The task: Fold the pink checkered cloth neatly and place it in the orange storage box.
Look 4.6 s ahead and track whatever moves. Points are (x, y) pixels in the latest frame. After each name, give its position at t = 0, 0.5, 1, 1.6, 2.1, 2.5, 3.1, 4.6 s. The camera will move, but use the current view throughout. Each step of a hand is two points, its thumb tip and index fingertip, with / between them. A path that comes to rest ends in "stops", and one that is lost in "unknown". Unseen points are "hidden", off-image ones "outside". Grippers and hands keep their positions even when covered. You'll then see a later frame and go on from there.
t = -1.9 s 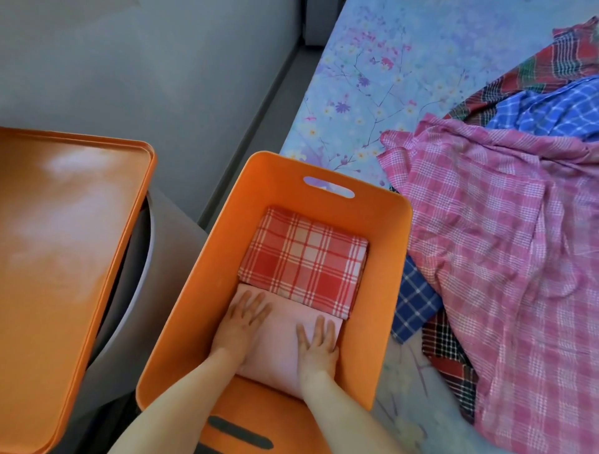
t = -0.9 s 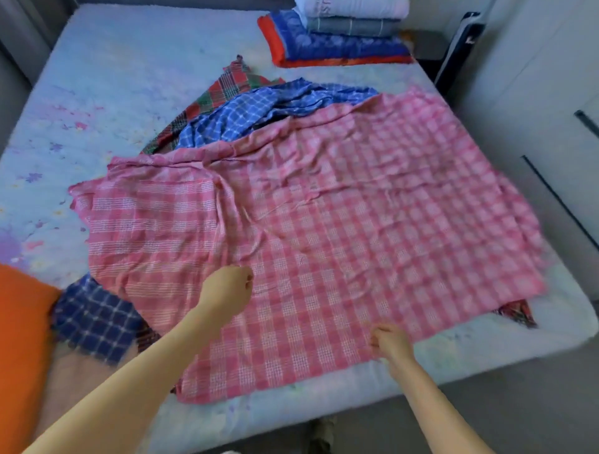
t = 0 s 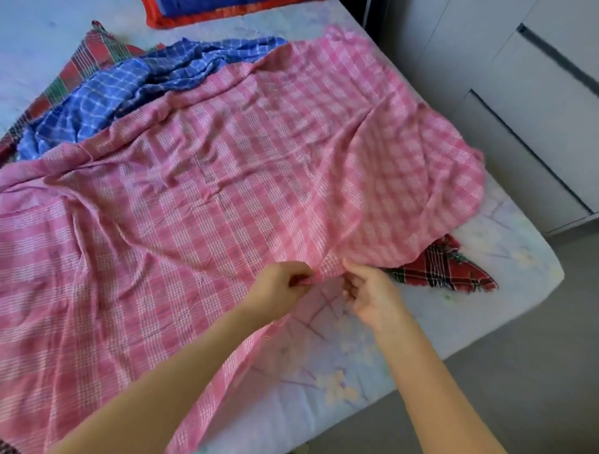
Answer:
pink checkered cloth: (239, 201) (179, 212) (133, 216) (189, 216) (194, 206) (169, 208) (179, 226) (122, 243)
left hand: (309, 283)/(312, 287) (203, 297)/(216, 270) (249, 228)/(236, 241) (283, 162)/(283, 169) (206, 204)/(195, 204) (249, 205)/(243, 223) (147, 159)/(157, 159) outside
right hand: (337, 262)/(340, 263) (334, 206)/(338, 184) (282, 285)/(272, 284) (337, 249)/(321, 253) (374, 156)/(375, 148) (270, 271)/(231, 249) (343, 122)/(353, 134) outside

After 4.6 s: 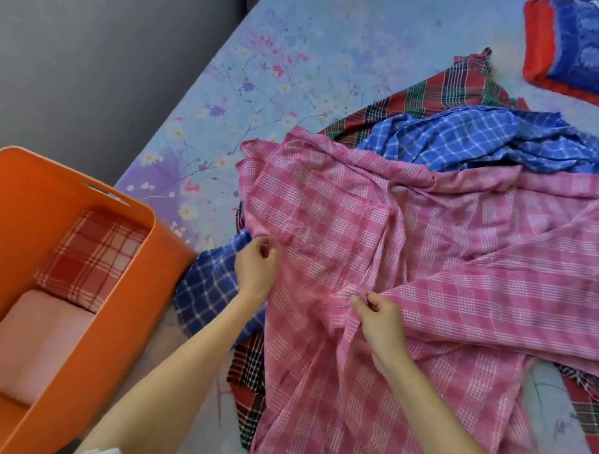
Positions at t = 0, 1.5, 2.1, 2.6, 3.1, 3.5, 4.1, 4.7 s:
pink checkered cloth: (412, 290) (435, 247) (474, 231) outside outside outside outside hidden
left hand: (273, 247)/(278, 244) (279, 205)/(277, 209) (297, 116)/(307, 116) outside (267, 61)/(268, 85) unknown
right hand: (351, 296)/(356, 315) (403, 228)/(405, 237) (424, 182)/(418, 192) outside outside outside unknown

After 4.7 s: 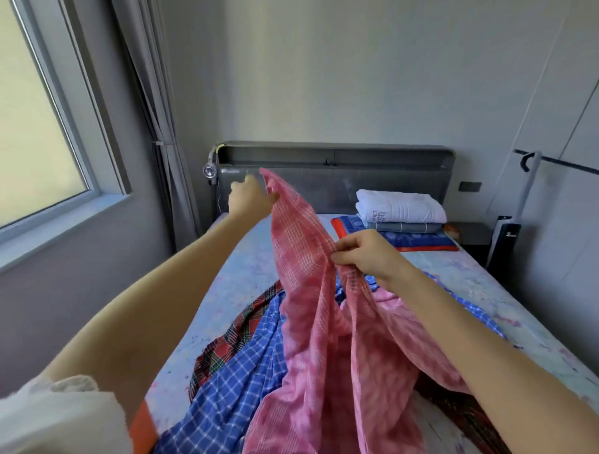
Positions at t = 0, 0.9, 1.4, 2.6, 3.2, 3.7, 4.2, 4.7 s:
pink checkered cloth: (346, 342) (361, 393) (348, 380) (358, 387) (353, 377) (350, 377) (348, 396) (358, 400)
left hand: (277, 186)/(263, 195) (275, 248)/(278, 256) (266, 224)/(266, 238) (305, 264)/(308, 264) (314, 275)/(325, 277) (289, 267)/(277, 267) (284, 431)/(273, 442) outside
right hand: (331, 260)/(327, 257) (305, 344)/(311, 332) (311, 259)/(306, 267) (309, 341)/(316, 349) (311, 315)/(319, 314) (319, 330)/(318, 328) (331, 338)/(330, 337) outside

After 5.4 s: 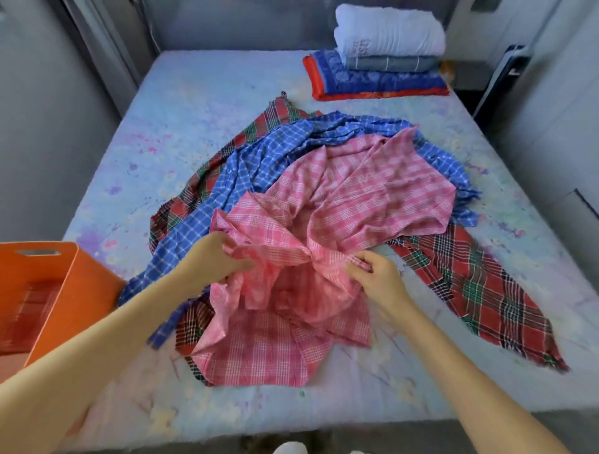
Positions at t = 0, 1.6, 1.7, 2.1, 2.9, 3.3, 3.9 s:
pink checkered cloth: (314, 243) (390, 284) (386, 287) (387, 258) (390, 205) (296, 215) (344, 131)
left hand: (257, 259)/(238, 244) (315, 89)/(330, 66) (329, 53)/(343, 25) unknown
right hand: (342, 265)/(342, 266) (314, 141)/(304, 82) (311, 144)/(348, 78) (436, 88)/(454, 104) (481, 86)/(489, 97) (334, 44)/(342, 40) (403, 110)/(413, 123)

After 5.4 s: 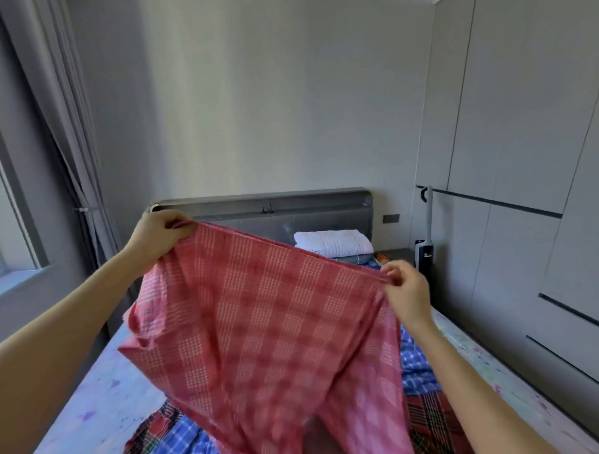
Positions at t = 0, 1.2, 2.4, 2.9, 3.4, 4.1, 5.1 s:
pink checkered cloth: (281, 337) (285, 363) (254, 279) (291, 399) outside (333, 449) (333, 449)
left hand: (195, 228)/(196, 225) (204, 316)/(200, 312) (151, 307)/(149, 306) outside outside outside (168, 388)/(174, 388)
right hand: (378, 280)/(377, 270) (370, 320)/(373, 322) (376, 289)/(382, 288) (470, 435)/(466, 418) outside outside (218, 371)/(221, 373)

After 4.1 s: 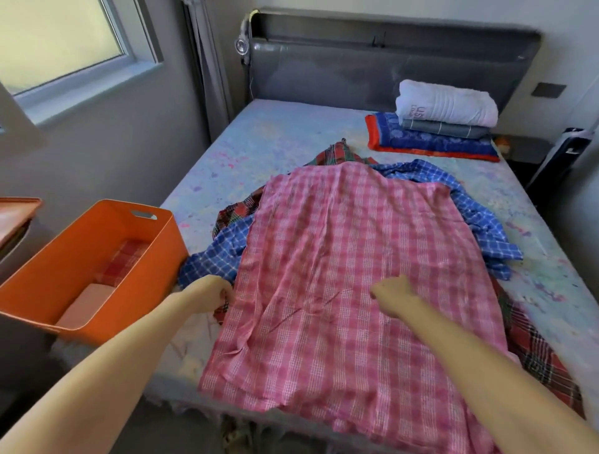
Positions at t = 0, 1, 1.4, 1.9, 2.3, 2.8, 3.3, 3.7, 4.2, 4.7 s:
pink checkered cloth: (356, 295) (356, 295) (323, 195) (316, 190) (320, 194) (317, 194) (299, 169) (297, 162) (303, 156) (312, 167)
left hand: (217, 296)/(231, 301) (249, 187)/(253, 189) (267, 185)/(266, 188) (272, 180)/(268, 178) (273, 177)/(269, 173) (282, 171)/(279, 171) (281, 141)/(284, 138) (278, 131)/(281, 132) (273, 139)/(274, 142) (286, 161)/(278, 163)
right hand: (391, 294)/(379, 298) (288, 188)/(290, 190) (276, 191)/(293, 192) (296, 179)/(295, 181) (287, 201)/(294, 201) (287, 191)/(288, 190) (277, 138)/(279, 136) (278, 131)/(278, 127) (284, 100)/(287, 97) (291, 88)/(295, 88)

